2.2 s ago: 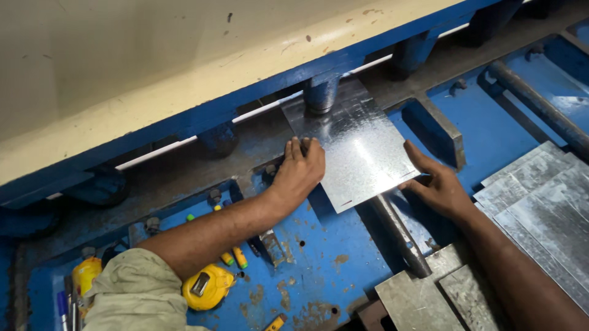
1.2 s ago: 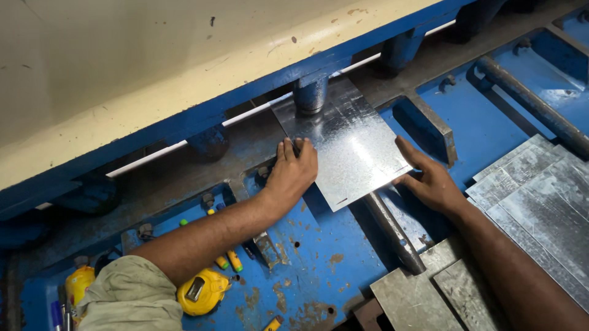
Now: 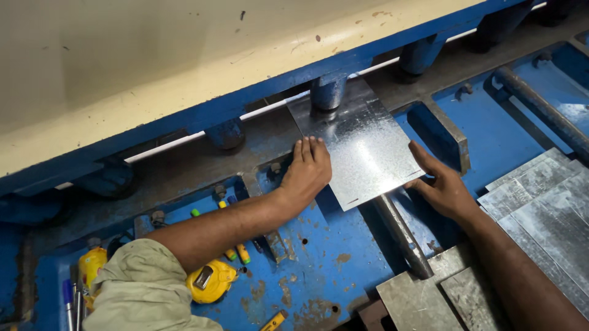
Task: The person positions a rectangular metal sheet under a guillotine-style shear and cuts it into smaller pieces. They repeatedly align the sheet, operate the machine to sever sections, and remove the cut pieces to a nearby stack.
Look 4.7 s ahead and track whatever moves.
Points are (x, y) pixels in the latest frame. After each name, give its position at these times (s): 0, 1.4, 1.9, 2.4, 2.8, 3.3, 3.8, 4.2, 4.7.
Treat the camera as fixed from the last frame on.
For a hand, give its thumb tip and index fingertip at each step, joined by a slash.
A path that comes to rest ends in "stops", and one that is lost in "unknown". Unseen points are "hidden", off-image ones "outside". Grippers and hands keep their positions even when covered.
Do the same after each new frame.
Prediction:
short galvanized metal sheet: (355, 145) (356, 143) (341, 152) (331, 134) (343, 140) (358, 164) (358, 147) (353, 142) (353, 140)
left hand: (316, 157)/(318, 138) (356, 210)/(339, 170) (296, 160)/(299, 141) (315, 193)/(327, 170) (325, 192)/(337, 171) (321, 179)/(329, 162) (318, 166)/(328, 152) (316, 161)/(320, 146) (318, 159)/(314, 151)
right hand: (405, 186)/(413, 141) (421, 156)/(422, 139) (438, 160)/(444, 175) (382, 168)/(388, 146) (397, 188)/(399, 159) (399, 235)/(389, 183) (397, 203)/(393, 161) (390, 194)/(400, 153) (398, 184)/(409, 150)

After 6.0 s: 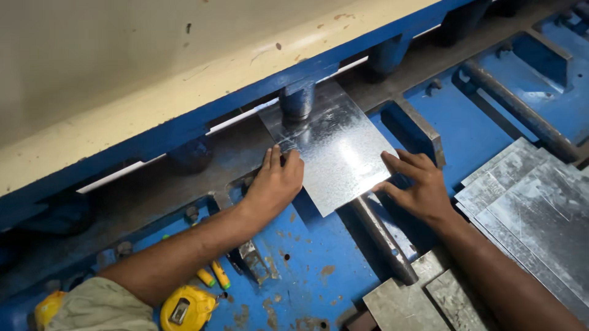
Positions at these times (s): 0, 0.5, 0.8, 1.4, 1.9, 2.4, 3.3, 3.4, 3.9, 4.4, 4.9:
long galvanized metal sheet: (543, 221) (543, 221) (543, 221) (543, 221) (543, 221) (543, 221) (543, 221) outside outside outside outside
left hand: (292, 170)/(287, 161) (292, 169)/(287, 161) (292, 169)/(287, 160) (292, 170)/(287, 160) (294, 170)/(289, 158) (297, 170)/(289, 155) (501, 226)/(505, 198) (535, 224)/(541, 199) outside/(588, 185) outside (513, 199)/(476, 193)
right hand: (376, 191)/(384, 154) (376, 190)/(385, 154) (374, 191)/(385, 154) (374, 192)/(383, 155) (374, 192)/(381, 155) (382, 171)/(376, 148) outside outside outside outside outside

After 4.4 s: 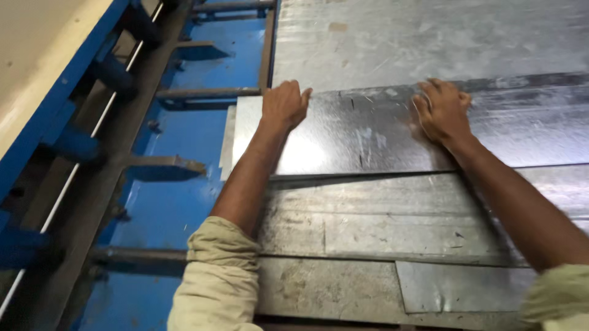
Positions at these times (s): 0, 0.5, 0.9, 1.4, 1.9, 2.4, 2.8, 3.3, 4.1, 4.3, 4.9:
long galvanized metal sheet: (419, 129) (302, 240) (268, 241) (174, 308) (170, 273) (130, 315) (164, 286) (185, 275) (181, 287) (180, 284) (171, 278)
left hand: (310, 90)/(295, 93) (258, 152)/(247, 165) (162, 167)/(152, 165) (182, 315)/(174, 299) (184, 302)/(177, 279) (202, 303)/(211, 285) (158, 286)/(152, 287) (120, 289)/(116, 289) (129, 289)/(125, 287) (118, 283)/(112, 268) (116, 288)/(110, 266)
right hand: (414, 98)/(418, 82) (385, 145)/(386, 142) (326, 154)/(330, 155) (277, 156)/(286, 154) (194, 153)/(190, 154) (255, 177)/(237, 161) (268, 170)/(258, 161) (244, 182)/(232, 172) (198, 176)/(191, 158) (223, 195)/(208, 174) (223, 195)/(212, 182)

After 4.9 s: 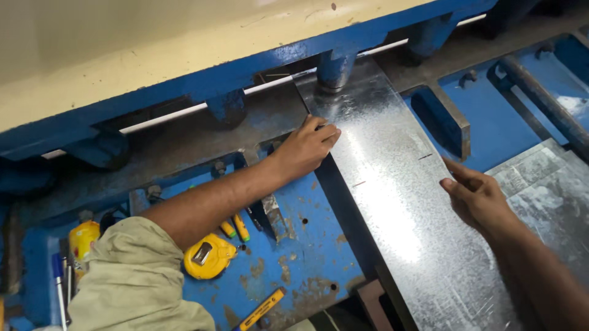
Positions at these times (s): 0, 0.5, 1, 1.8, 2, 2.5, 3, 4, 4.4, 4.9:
long galvanized metal sheet: (408, 207) (402, 202) (401, 199) (405, 199) (405, 199) (401, 198) (398, 199) stops
left hand: (322, 148)/(338, 132) (321, 145)/(336, 131) (319, 146)/(335, 129) (322, 144)/(335, 130) (321, 145)/(335, 130) (321, 144)/(333, 130) (319, 144)/(329, 131) (317, 147)/(326, 130) stops

